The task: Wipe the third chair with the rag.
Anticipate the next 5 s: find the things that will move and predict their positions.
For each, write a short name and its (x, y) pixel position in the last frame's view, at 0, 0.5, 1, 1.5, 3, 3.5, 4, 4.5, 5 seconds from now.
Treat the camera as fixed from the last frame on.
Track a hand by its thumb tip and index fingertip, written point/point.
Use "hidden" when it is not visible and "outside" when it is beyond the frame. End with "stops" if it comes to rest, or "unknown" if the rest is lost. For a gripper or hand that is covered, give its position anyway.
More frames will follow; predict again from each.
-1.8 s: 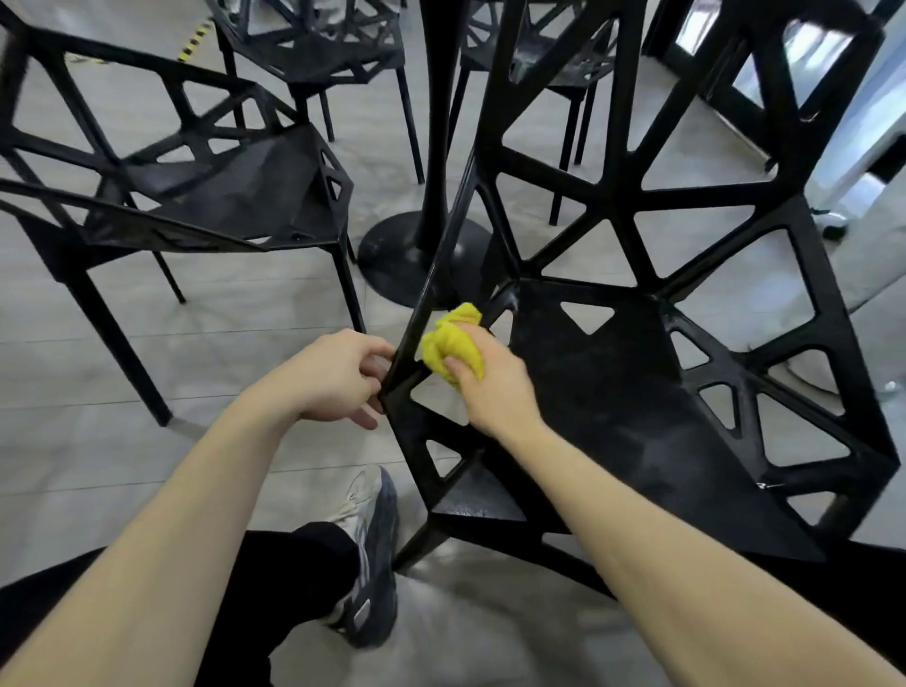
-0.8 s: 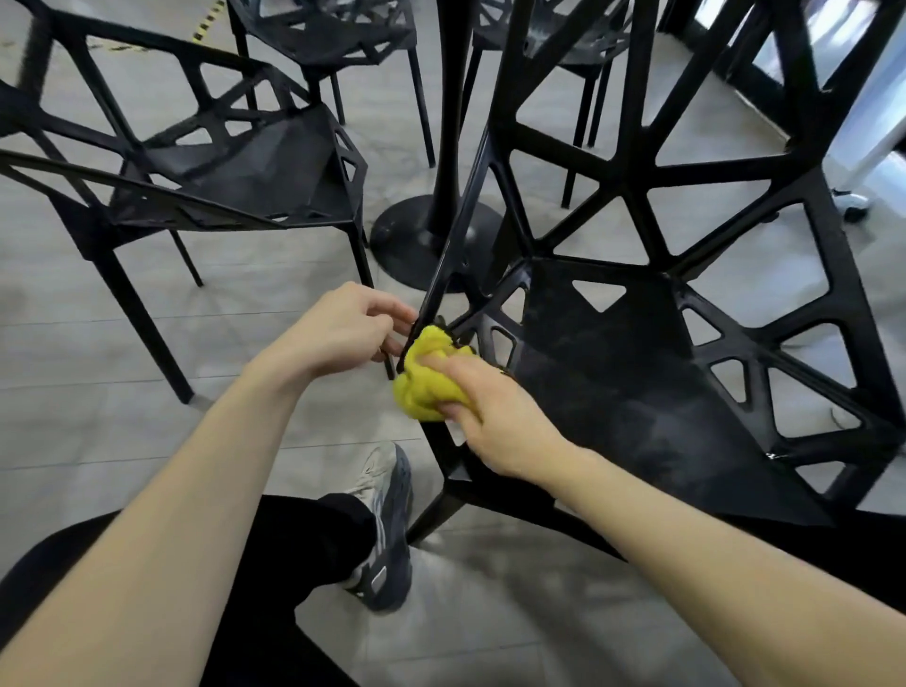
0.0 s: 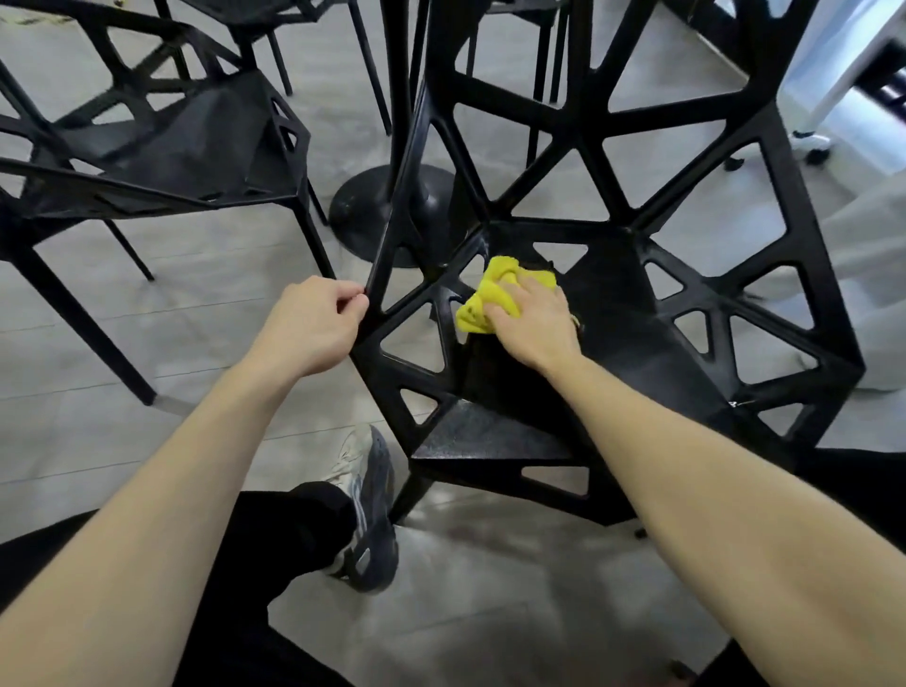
yellow rag: (500, 293) (498, 255) (526, 338) (584, 406) (521, 407) (579, 413) (694, 372) (683, 313) (652, 294)
black lattice chair: (573, 297) (564, 291) (572, 303) (576, 316) (590, 289) (597, 291) (605, 290) (606, 279) (598, 279)
left hand: (360, 296)/(360, 325) (362, 286)/(351, 317) (370, 321)/(365, 348) (355, 372)/(350, 403) (445, 396)/(430, 354) (453, 400)/(431, 377) (553, 426)/(536, 332) (563, 424)/(543, 329) (557, 425)/(527, 337)
right hand: (481, 305)/(495, 293) (484, 260)/(501, 247) (512, 341)/(537, 315) (577, 422)/(604, 390) (489, 433)/(482, 394) (549, 440)/(553, 391) (663, 393)/(672, 354) (683, 329)/(679, 287) (641, 319)/(628, 281)

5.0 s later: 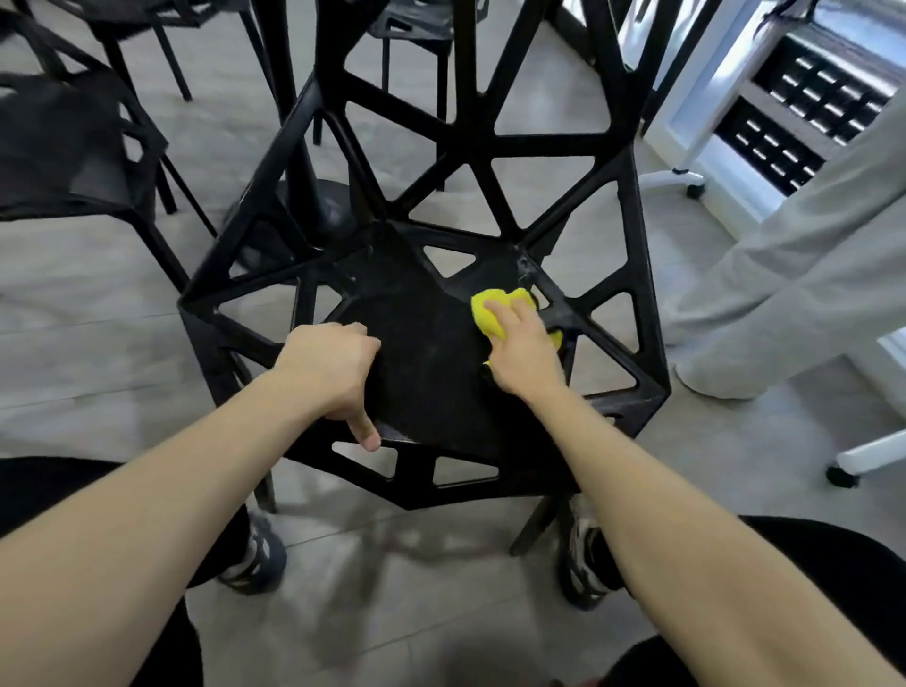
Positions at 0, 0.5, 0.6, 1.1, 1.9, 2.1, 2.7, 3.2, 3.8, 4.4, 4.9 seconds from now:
yellow rag: (507, 317) (473, 297) (392, 357) (359, 347) (496, 300) (313, 273) (534, 350) (551, 362) (430, 354) (406, 284) (479, 411)
black lattice chair: (439, 305) (439, 294) (441, 296) (440, 294) (413, 333) (415, 332) (417, 337) (421, 342) (415, 343) (428, 305) (436, 293)
left hand: (390, 457)/(375, 363) (381, 432)/(369, 360) (361, 411)/(350, 346) (329, 358)/(340, 238) (318, 433)/(299, 289) (311, 435)/(287, 306) (319, 434)/(304, 288) (332, 433)/(305, 286) (257, 421)/(231, 434) (268, 349)/(249, 375) (268, 350)/(272, 336)
right hand: (497, 342)/(486, 305) (469, 332)/(455, 288) (409, 384)/(375, 344) (382, 382)/(336, 344) (465, 338)/(484, 278) (328, 325)/(296, 270) (535, 388)/(516, 347) (550, 400)/(524, 366) (430, 376)/(425, 338) (395, 298)/(392, 267) (489, 398)/(496, 361)

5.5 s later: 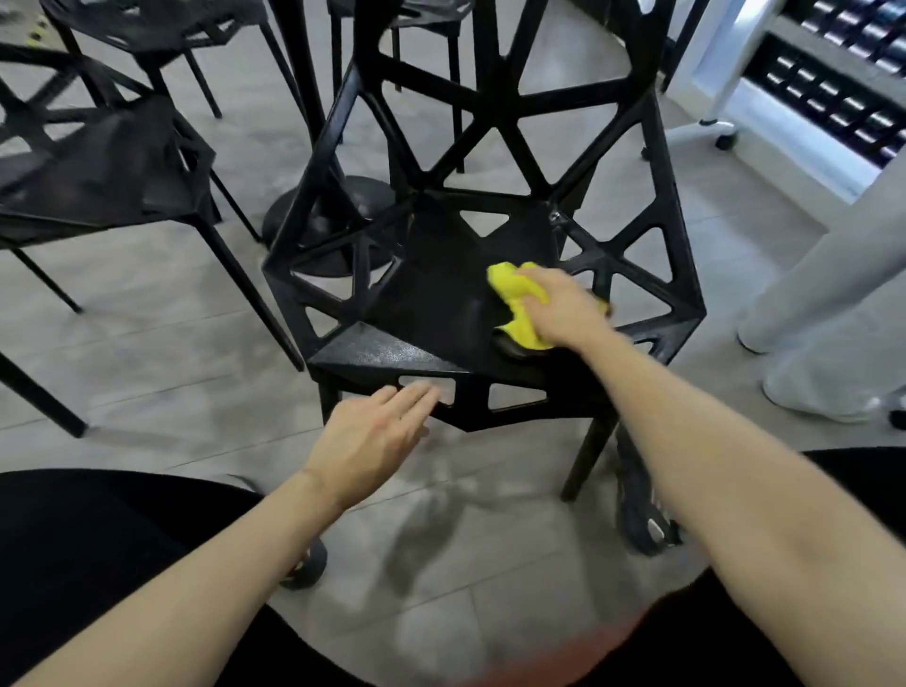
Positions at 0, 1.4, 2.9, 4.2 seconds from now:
yellow rag: (524, 303) (644, 261) (663, 374) outside
black lattice chair: (476, 262) (443, 246) (485, 199) (492, 192)
left hand: (422, 424)/(425, 392) (410, 411)/(413, 407) (513, 309)/(502, 303) (766, 43)/(736, 70)
right hand: (525, 298)/(519, 270) (669, 239)/(620, 237) (654, 338)/(671, 323) outside

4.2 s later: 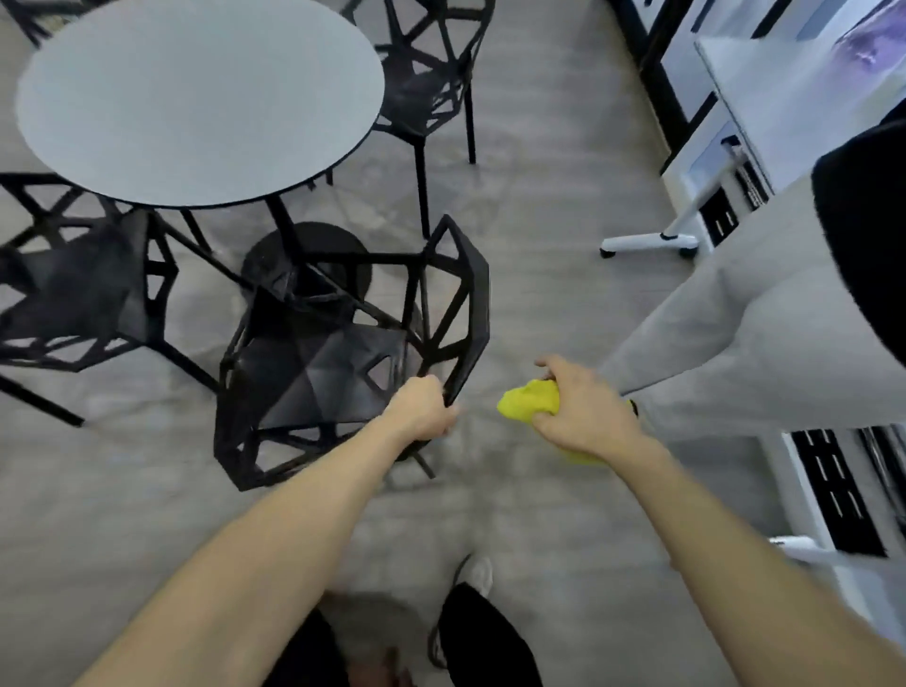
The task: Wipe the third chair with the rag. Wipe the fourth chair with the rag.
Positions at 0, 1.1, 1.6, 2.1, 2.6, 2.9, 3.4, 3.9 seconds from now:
yellow rag: (541, 408) (524, 472) (493, 352) (451, 169) (414, 41) outside outside outside
black lattice chair: (354, 368) (357, 427) (348, 343) (367, 278) stops
left hand: (450, 414)/(434, 419) (272, 598)/(276, 602) (276, 422)/(277, 425) (435, 186)/(422, 138) (405, 30)/(396, 17) outside outside outside
right hand: (532, 414)/(539, 370) (487, 478)/(477, 452) (471, 352)/(448, 313) (466, 159)/(438, 147) (428, 39)/(406, 24) outside outside outside

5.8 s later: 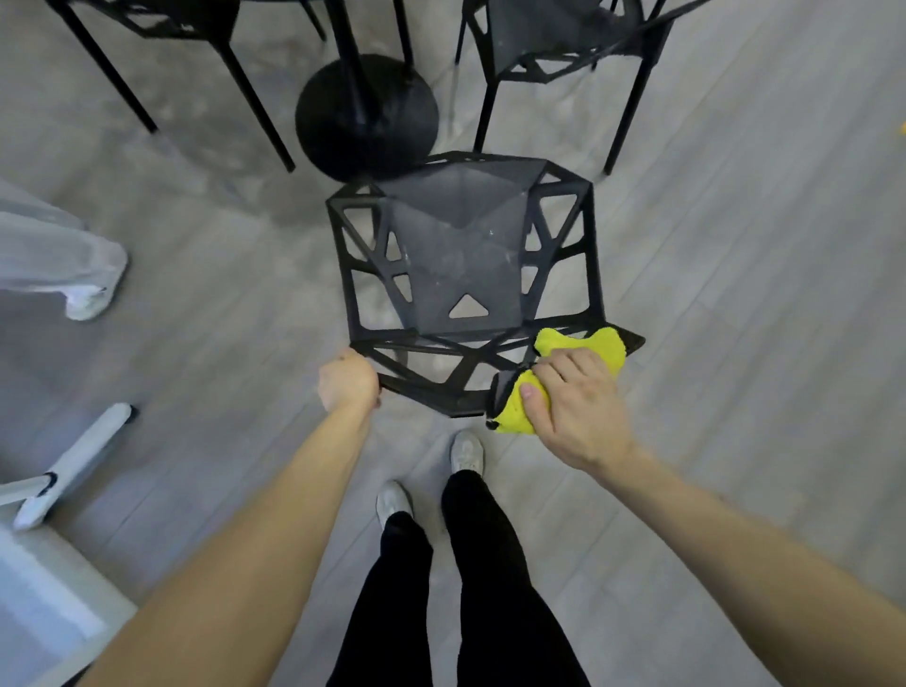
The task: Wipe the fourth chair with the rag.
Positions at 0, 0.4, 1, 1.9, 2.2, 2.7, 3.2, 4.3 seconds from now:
yellow rag: (555, 374) (528, 401) (583, 380) (492, 408) (596, 390) (640, 338) (599, 340) (520, 358)
black lattice chair: (467, 283) (471, 290) (472, 290) (475, 289) (474, 290) (477, 296) stops
left hand: (340, 362)/(360, 374) (338, 362)/(344, 370) (334, 366)/(351, 373) (419, 412)/(460, 421) (434, 417)/(467, 408) (432, 442)/(445, 419) (442, 449)/(434, 428) (458, 436)/(439, 432)
right hand: (528, 377)/(544, 379) (513, 434)/(521, 387) (582, 414)/(574, 372) (483, 440)/(467, 402) (587, 383)/(593, 392) (625, 310)/(638, 323) (598, 344)/(600, 343) (507, 356)/(497, 354)

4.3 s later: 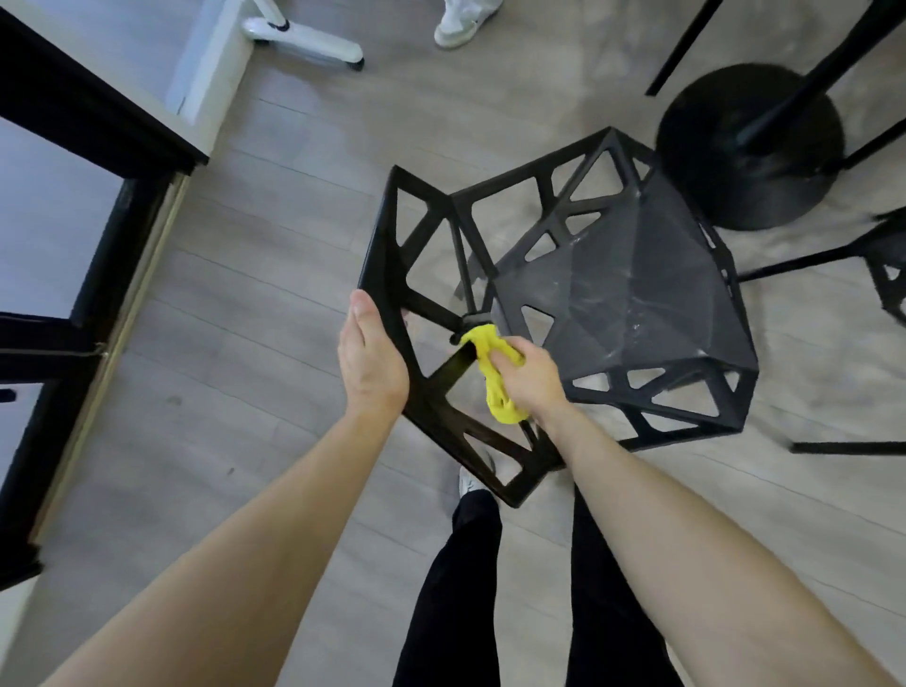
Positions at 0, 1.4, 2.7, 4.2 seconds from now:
yellow rag: (494, 368) (443, 195) (387, 166) (412, 248)
black lattice chair: (555, 312) (561, 281) (562, 268) (567, 282)
left hand: (352, 286)/(375, 292) (344, 301)/(390, 306) (340, 299)/(391, 310) (341, 294)/(382, 309)
right hand: (489, 351)/(491, 344) (443, 194)/(445, 184) (395, 211)/(391, 160) (412, 290)/(381, 231)

